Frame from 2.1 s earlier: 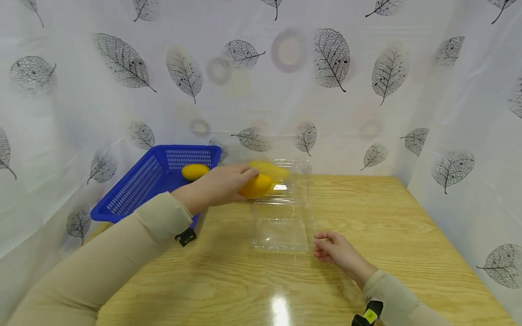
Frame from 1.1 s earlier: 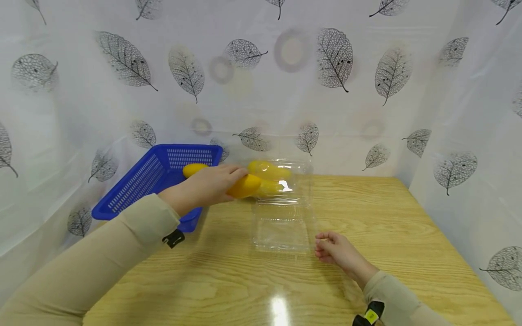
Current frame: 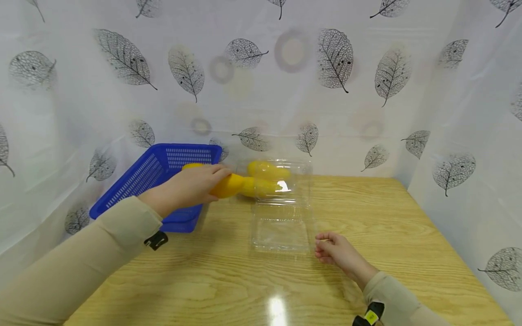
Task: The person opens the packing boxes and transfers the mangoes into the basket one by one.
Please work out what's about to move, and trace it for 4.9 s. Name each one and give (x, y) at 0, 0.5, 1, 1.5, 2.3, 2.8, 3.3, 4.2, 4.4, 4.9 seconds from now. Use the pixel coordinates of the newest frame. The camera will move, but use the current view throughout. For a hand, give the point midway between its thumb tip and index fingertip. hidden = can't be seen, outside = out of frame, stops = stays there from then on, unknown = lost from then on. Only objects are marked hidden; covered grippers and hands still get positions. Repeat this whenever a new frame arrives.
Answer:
short orange-yellow mango: (228, 186) (214, 185) (204, 187) (197, 187) (185, 186) (183, 183) (183, 182) (187, 176) stops
left hand: (225, 187) (213, 187) (202, 189) (195, 188) (182, 188) (179, 185) (179, 182) (184, 177) stops

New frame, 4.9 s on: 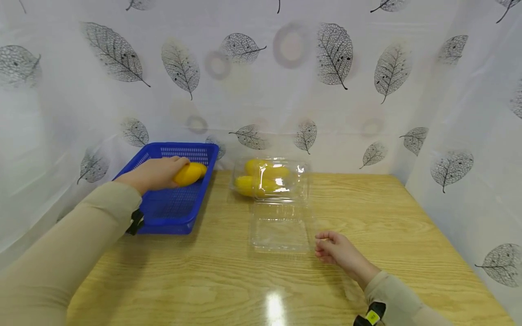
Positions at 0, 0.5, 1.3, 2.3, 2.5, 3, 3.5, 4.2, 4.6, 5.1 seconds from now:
left hand: (184, 176) (182, 172) (184, 173) (189, 179) (188, 181) (188, 182) (191, 179) (201, 157) (225, 157) (246, 180)

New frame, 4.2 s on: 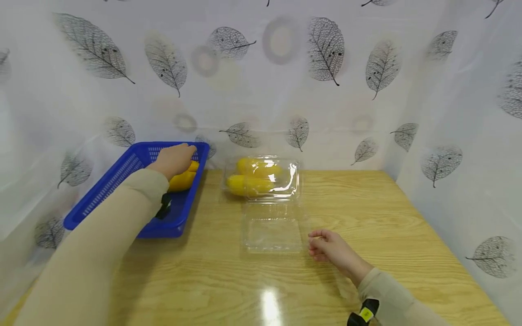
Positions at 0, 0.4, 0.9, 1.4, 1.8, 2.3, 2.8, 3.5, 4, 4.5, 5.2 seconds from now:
clear plastic clamshell box: (273, 211) (273, 211) (273, 211) (277, 212) (293, 210) (322, 205) (348, 201) (357, 206) (359, 201) stops
left hand: (191, 157) (216, 156) (238, 180) (250, 192) (265, 190) (292, 186) (316, 186) (326, 194) (281, 194) (228, 191) (227, 190)
right hand: (310, 238) (309, 238) (309, 239) (312, 239) (329, 238) (359, 234) (384, 227) (396, 218) (398, 213) (412, 207) (366, 196)

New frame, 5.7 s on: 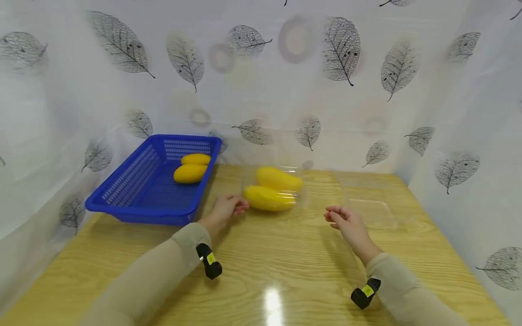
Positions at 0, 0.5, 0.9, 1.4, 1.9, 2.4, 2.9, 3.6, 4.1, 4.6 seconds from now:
clear plastic clamshell box: (272, 189) (280, 204) (280, 210) (281, 211) (282, 212) (281, 213) (283, 213) (283, 211) (283, 209) (284, 206)
long yellow mango: (279, 179) (286, 193) (286, 199) (288, 200) stops
long yellow mango: (269, 198) (275, 214) (275, 220) stops
left hand: (242, 198) (247, 214) (242, 222) (243, 228) (245, 231) (244, 222) (245, 228) (248, 210) (250, 188) (251, 173)
right hand: (329, 210) (319, 215) (320, 220) (321, 223) (323, 224) (323, 224) (326, 224) (322, 229) stops

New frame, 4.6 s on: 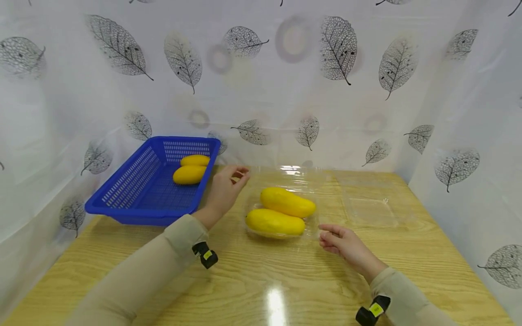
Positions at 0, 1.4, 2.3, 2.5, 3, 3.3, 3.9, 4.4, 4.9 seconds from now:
left hand: (249, 173) (249, 164) (251, 184) (250, 184) (251, 183) (248, 187) (270, 193) (290, 202) (286, 203)

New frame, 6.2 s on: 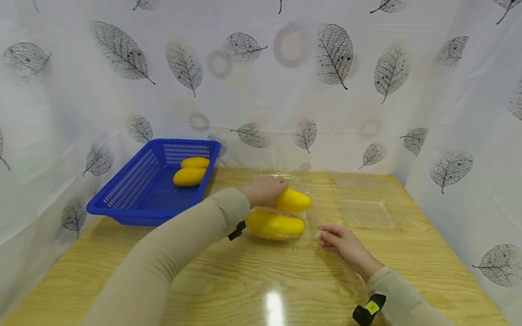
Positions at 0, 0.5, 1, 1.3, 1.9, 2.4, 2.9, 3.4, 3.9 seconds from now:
long yellow mango: (287, 199) (286, 194) (287, 191) (287, 188) (285, 182) (281, 180) (272, 178) (260, 176) (250, 175)
left hand: (281, 200) (279, 195) (280, 190) (280, 186) (279, 180) (274, 178) (265, 176) (254, 174) (245, 173)

